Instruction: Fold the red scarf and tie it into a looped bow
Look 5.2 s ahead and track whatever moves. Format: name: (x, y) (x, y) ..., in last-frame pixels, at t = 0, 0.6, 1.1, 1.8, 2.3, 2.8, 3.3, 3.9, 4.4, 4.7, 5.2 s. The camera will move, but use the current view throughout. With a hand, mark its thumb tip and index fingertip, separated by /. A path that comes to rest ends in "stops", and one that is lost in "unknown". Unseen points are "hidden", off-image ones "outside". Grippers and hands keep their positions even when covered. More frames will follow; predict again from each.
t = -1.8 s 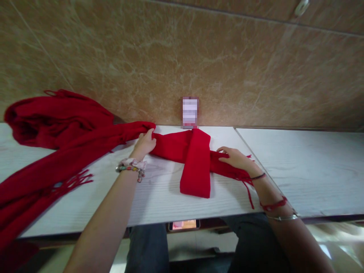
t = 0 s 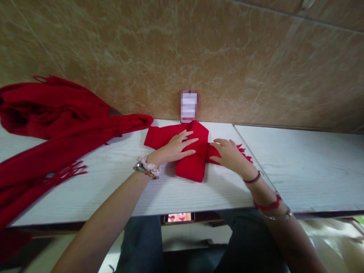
left hand: (193, 150)/(198, 140) (192, 151)/(196, 142) (196, 142)/(196, 136) (195, 147)/(196, 139) (192, 144)/(193, 140) (196, 135)/(196, 127) (180, 150)/(180, 141) (185, 155)/(188, 144) (182, 167)/(193, 152) (177, 163)/(195, 153) (172, 159)/(192, 150)
right hand: (210, 156)/(209, 146) (211, 157)/(205, 159) (208, 159)/(205, 163) (209, 166)/(202, 167) (203, 167)/(198, 172) (204, 169)/(200, 172) (206, 165)/(201, 149) (218, 160)/(205, 149) (207, 174)/(197, 166) (204, 169)/(195, 165) (201, 177)/(191, 172)

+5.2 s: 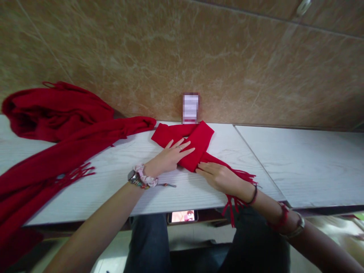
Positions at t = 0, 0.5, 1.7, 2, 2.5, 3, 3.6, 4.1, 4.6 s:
folded red fringed scarf: (195, 154) (195, 153) (189, 153) (189, 154) (192, 155) (189, 152) (189, 156) (186, 156) (190, 156)
left hand: (176, 160)/(195, 150) (182, 154)/(196, 147) (165, 150)/(170, 151) (167, 151)/(173, 152) (186, 158)/(191, 149) (181, 155)/(184, 146) (183, 162)/(186, 151) (176, 150)/(174, 140) (189, 162)/(193, 152)
right hand: (205, 176)/(195, 171) (210, 168)/(199, 164) (199, 153)/(191, 149) (200, 155)/(189, 149) (212, 165)/(200, 159) (247, 168)/(240, 174) (232, 187)/(232, 196) (190, 149)/(186, 142) (199, 130)/(201, 123)

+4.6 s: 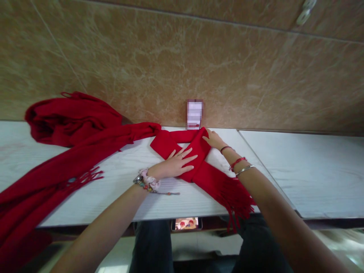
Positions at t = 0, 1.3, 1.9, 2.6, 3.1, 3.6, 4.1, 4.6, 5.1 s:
folded red fringed scarf: (194, 162) (195, 164) (195, 163) (197, 163) (197, 163) (201, 161) (201, 161) (197, 161) (196, 161)
left hand: (193, 168)/(198, 157) (163, 146)/(158, 141) (170, 146)/(166, 137) (189, 158)/(179, 142) (191, 172)/(191, 149) (198, 168)/(200, 155) (188, 170)/(196, 168) (175, 165)/(185, 164) (178, 164)/(193, 160)
right hand: (203, 136)/(205, 128) (182, 146)/(177, 141) (181, 146)/(178, 140) (209, 140)/(210, 132) (206, 162)/(198, 151) (215, 178)/(209, 161) (218, 182)/(207, 173) (213, 186)/(204, 177) (210, 198)/(202, 178)

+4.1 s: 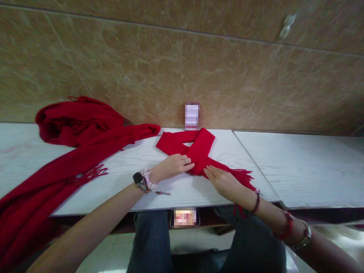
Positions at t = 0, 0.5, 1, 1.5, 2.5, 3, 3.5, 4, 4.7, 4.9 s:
folded red fringed scarf: (197, 159) (193, 159) (192, 159) (193, 159) (188, 157) (191, 158) (192, 159) (191, 158) stops
left hand: (185, 167)/(192, 166) (173, 162)/(182, 162) (176, 162)/(190, 158) (186, 159)/(191, 150) (171, 145)/(167, 136) (183, 165)/(188, 154) (174, 165)/(183, 158) (179, 171)/(187, 158) (170, 162)/(181, 152) (167, 156)/(179, 150)
right hand: (212, 178)/(203, 170) (208, 181)/(200, 174) (205, 192)/(198, 174) (203, 176)/(199, 166) (193, 154)/(197, 142) (195, 172)/(195, 155) (202, 177)/(196, 169) (204, 173)/(197, 168) (193, 178)/(190, 171) (204, 156)/(197, 151)

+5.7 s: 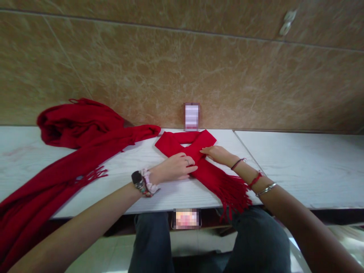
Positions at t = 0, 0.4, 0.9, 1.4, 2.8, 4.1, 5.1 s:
folded red fringed scarf: (194, 157) (195, 157) (193, 158) (190, 160) (199, 159) (206, 156) (202, 156)
left hand: (189, 175)/(194, 170) (190, 171)/(192, 171) (183, 165)/(189, 153) (180, 156)/(179, 145) (171, 153)/(172, 146) (174, 145)/(175, 138) (189, 161)/(197, 157)
right hand: (207, 154)/(199, 153) (207, 154)/(199, 152) (200, 157)/(195, 148) (192, 163)/(192, 149) (199, 147)/(199, 139) (208, 139)/(208, 130) (206, 171)/(204, 155)

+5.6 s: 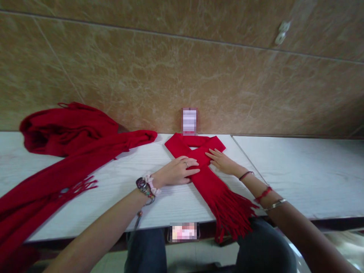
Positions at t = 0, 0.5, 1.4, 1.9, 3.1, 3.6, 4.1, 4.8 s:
left hand: (191, 180)/(199, 173) (188, 181)/(198, 179) (194, 178)/(200, 169) (196, 177)/(199, 163) (196, 180)/(201, 168) (195, 180)/(200, 170) (185, 168)/(185, 157) (179, 153)/(178, 144)
right hand: (211, 161)/(204, 156) (211, 161)/(206, 154) (213, 160)/(204, 160) (208, 161)/(201, 159) (204, 157)/(197, 152) (217, 146)/(213, 139) (207, 153)/(203, 147) (206, 146)/(205, 140)

